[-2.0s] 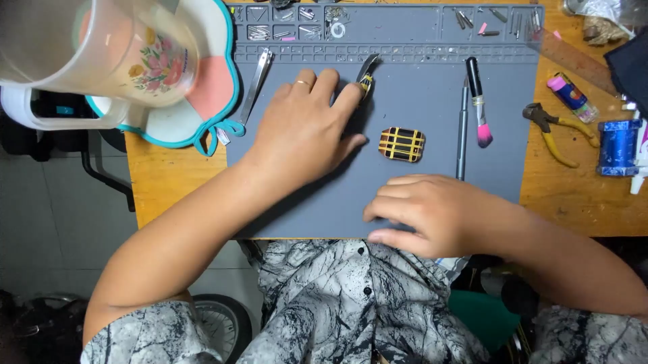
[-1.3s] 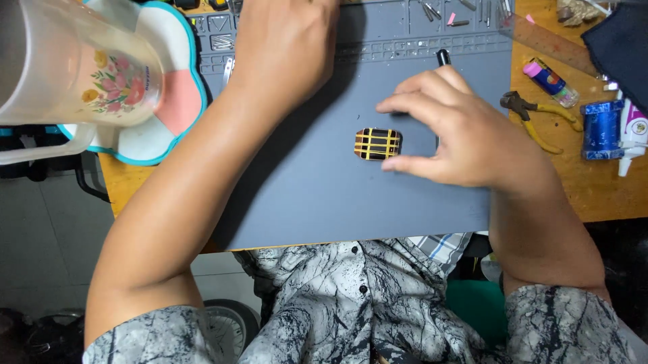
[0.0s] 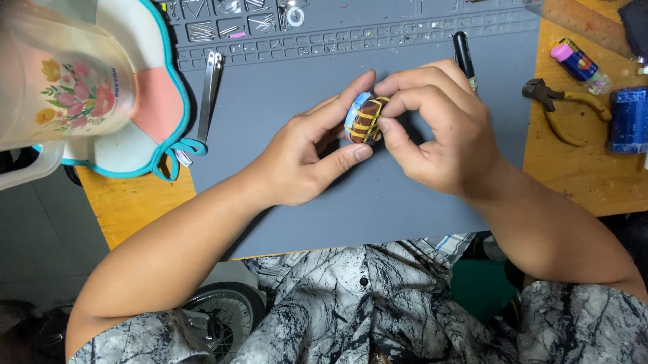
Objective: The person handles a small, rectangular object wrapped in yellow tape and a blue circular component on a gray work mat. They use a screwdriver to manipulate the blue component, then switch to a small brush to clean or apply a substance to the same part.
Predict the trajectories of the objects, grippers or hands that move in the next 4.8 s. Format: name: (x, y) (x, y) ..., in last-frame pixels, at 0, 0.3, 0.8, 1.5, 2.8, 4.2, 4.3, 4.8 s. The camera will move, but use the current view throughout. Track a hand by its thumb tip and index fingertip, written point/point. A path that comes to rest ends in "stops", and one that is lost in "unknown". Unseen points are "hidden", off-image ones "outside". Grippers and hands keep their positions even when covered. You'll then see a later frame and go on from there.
rectangular brown watch case wrapped in yellow bands: (368, 120) (367, 122) (367, 125) (368, 124) (357, 123) (333, 101) (335, 101) (352, 99)
round blue watch case: (355, 110) (357, 113) (356, 117) (354, 116) (342, 114) (325, 79) (327, 79) (345, 75)
left hand: (366, 150)/(368, 79) (367, 154)/(369, 83) (367, 157)/(371, 86) (366, 149)/(376, 98) (362, 137)/(367, 98) (336, 105)/(349, 72) (339, 106)/(351, 75) (336, 115)/(346, 59)
right hand: (384, 113)/(391, 116) (384, 117)/(391, 120) (386, 122)/(394, 122) (388, 122)/(398, 125) (381, 143)/(404, 161) (393, 101)/(395, 75) (391, 103)/(389, 74) (377, 113)/(380, 102)

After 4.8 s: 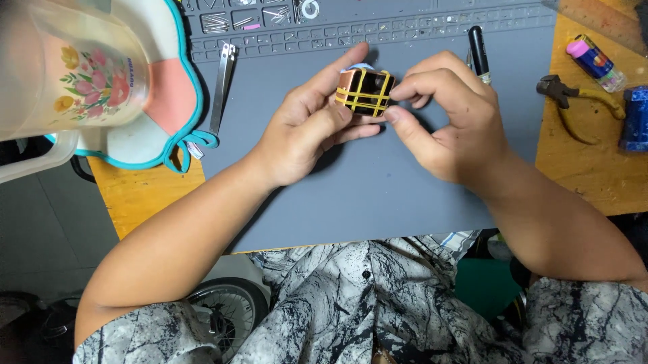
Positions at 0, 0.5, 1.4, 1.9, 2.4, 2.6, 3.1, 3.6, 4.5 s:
rectangular brown watch case wrapped in yellow bands: (364, 92) (373, 99) (380, 109) (384, 112) (379, 111) (379, 113) (380, 116) (382, 120) (388, 132)
round blue watch case: (359, 67) (360, 78) (363, 103) (368, 107) (362, 103) (362, 104) (365, 109) (363, 120) (374, 136)
left hand: (350, 107)/(359, 51) (364, 128)/(367, 53) (377, 146)/(380, 71) (381, 148)/(386, 75) (375, 147)/(381, 74) (375, 148)/(382, 75) (379, 152)/(385, 80) (383, 156)/(377, 99) (395, 162)/(392, 100)
right hand: (391, 105)/(395, 94) (389, 115)/(397, 110) (394, 125)/(400, 120) (395, 127)/(401, 118) (392, 124)/(402, 118) (391, 125)/(400, 120) (395, 129)/(402, 122) (397, 130)/(411, 129) (405, 147)/(441, 163)

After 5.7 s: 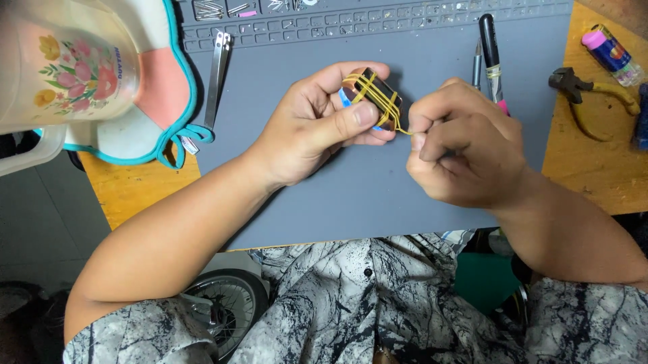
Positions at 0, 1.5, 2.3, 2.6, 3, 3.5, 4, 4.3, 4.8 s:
rectangular brown watch case wrapped in yellow bands: (373, 96) (358, 121) (372, 107) (365, 94) (371, 109) (361, 115) (346, 88) (334, 68) (349, 76)
round blue watch case: (347, 99) (340, 128) (367, 125) (362, 111) (369, 127) (369, 135) (353, 106) (352, 89) (417, 58)
yellow rubber band: (399, 128) (393, 148) (402, 133) (425, 153) (483, 63) outside stops
left hand: (369, 113)/(387, 73) (396, 135)/(397, 97) (380, 135)/(400, 101) (375, 118)/(391, 89) (381, 141)/(395, 107) (378, 150)/(392, 120) (365, 123)/(352, 88) (357, 99)/(361, 41) (334, 75)/(358, 41)
right hand: (415, 126)/(427, 149) (397, 144)/(393, 164) (413, 128)/(415, 145) (430, 119)/(426, 145) (478, 39)/(465, 48) outside (386, 116)/(370, 60) (344, 137)/(365, 66) (401, 81)/(427, 16)

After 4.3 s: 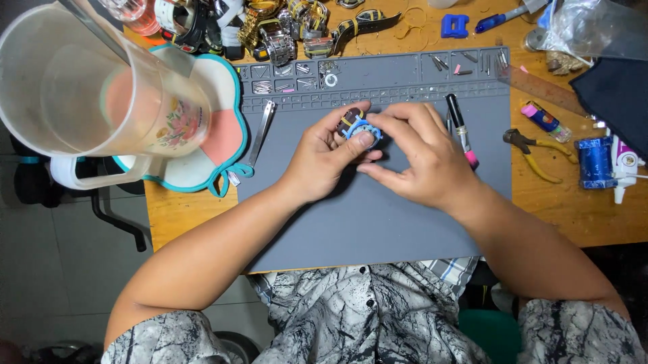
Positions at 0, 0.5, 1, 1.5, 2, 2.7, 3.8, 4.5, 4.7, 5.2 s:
rectangular brown watch case wrapped in yellow bands: (350, 121) (360, 127) (353, 121) (358, 124) (375, 139) (375, 142) (375, 142) (375, 145) (370, 143) (352, 130)
round blue watch case: (363, 133) (404, 114) stops
left hand: (366, 140)/(368, 106) (352, 124)/(366, 106) (342, 126)/(354, 96) (348, 140)/(359, 96) (366, 156)/(376, 109) (371, 159)/(380, 114) (374, 159)/(381, 113) (379, 165)/(382, 124) (376, 162)/(379, 125) (363, 142)/(357, 102)
right hand: (358, 164)/(373, 117) (395, 128)/(408, 91) (406, 134)/(401, 115) (399, 127)/(397, 119) (388, 137)/(391, 139) (388, 142)/(391, 143) (388, 141)/(391, 143) (394, 142)/(396, 144) (392, 136)/(393, 147) (403, 126)/(408, 93)

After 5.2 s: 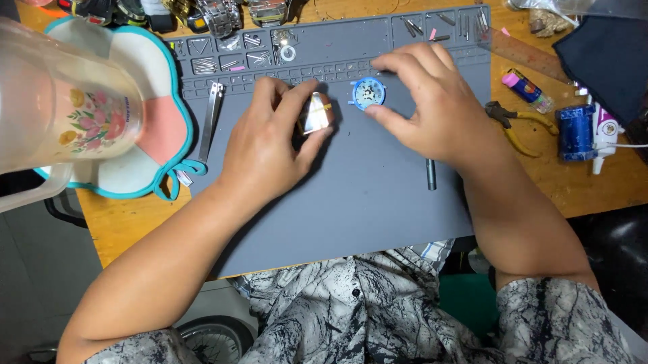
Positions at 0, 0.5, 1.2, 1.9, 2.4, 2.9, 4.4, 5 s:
rectangular brown watch case wrapped in yellow bands: (315, 113) (265, 102) stops
round blue watch case: (369, 94) (380, 102) (341, 118) (330, 115) (337, 124) (339, 130) (341, 131) (331, 136)
slim gray screwdriver: (431, 174) (431, 174) (431, 174) (431, 174) (472, 48) (437, 59) hidden (454, 95)
left hand: (327, 130)/(316, 82) (335, 135)/(324, 90) (340, 128)/(343, 111) (325, 125)/(338, 102) (333, 130)/(343, 121) (337, 135)/(351, 125) (337, 136)/(349, 129) (334, 134)/(350, 118)
right hand: (372, 108)/(376, 67) (388, 96)/(382, 92) (429, 109)/(445, 116) (430, 100)/(446, 102) (475, 60)/(477, 70) (427, 51)/(434, 57) (448, 38)/(442, 25) (423, 71)/(423, 66)

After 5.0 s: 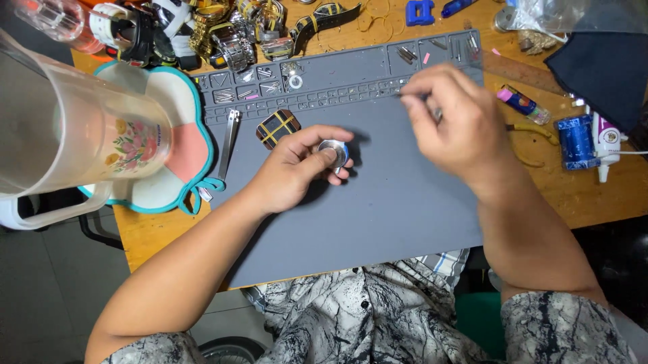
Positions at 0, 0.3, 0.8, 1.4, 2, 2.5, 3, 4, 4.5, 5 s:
round blue watch case: (333, 154) (327, 165) hidden hidden hidden hidden (328, 137) (321, 137) (321, 137) (311, 132)
slim gray screwdriver: (436, 114) (417, 128) (383, 153) (363, 153) (357, 163) (350, 160) (380, 128) (364, 145) (362, 138) (368, 138)
left hand: (337, 152)/(351, 138) (352, 161)/(355, 164) (337, 151)/(349, 168) (338, 152)/(350, 167) (344, 164)/(349, 176) (344, 167)/(353, 169) (323, 141)/(331, 119) (314, 136)/(330, 116) (318, 139)/(318, 120) (308, 134)/(315, 114)
right hand: (413, 94)/(412, 90) (358, 146)/(351, 147) (377, 146)/(355, 136) (361, 153)/(357, 147) (359, 161)/(353, 161) (357, 159)/(351, 153) (381, 132)/(369, 119) (373, 153)/(358, 138) (381, 148)/(358, 127) (384, 147)/(376, 136)

